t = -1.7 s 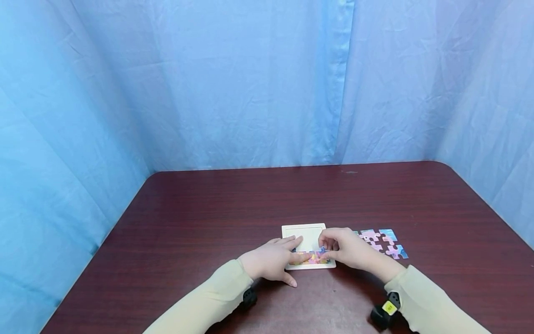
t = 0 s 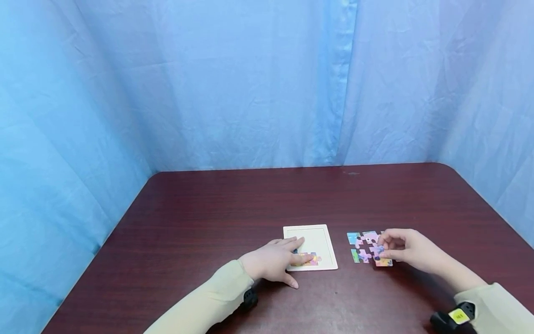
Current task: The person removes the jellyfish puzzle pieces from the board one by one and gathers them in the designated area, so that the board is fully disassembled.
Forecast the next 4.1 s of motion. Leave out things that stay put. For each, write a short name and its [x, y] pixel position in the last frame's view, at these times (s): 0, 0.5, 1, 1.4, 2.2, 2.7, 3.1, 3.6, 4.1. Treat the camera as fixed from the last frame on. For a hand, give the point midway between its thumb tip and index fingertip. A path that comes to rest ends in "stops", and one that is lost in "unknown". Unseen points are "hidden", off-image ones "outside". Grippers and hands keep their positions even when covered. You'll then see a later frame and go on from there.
blue, pink and yellow corner puzzle piece: [382, 258] [401, 266] [409, 269] [410, 271] [412, 273] stops
right hand: [380, 251] [397, 259] [405, 261] [404, 263] [405, 265] [404, 266] [401, 263] [381, 258] unknown

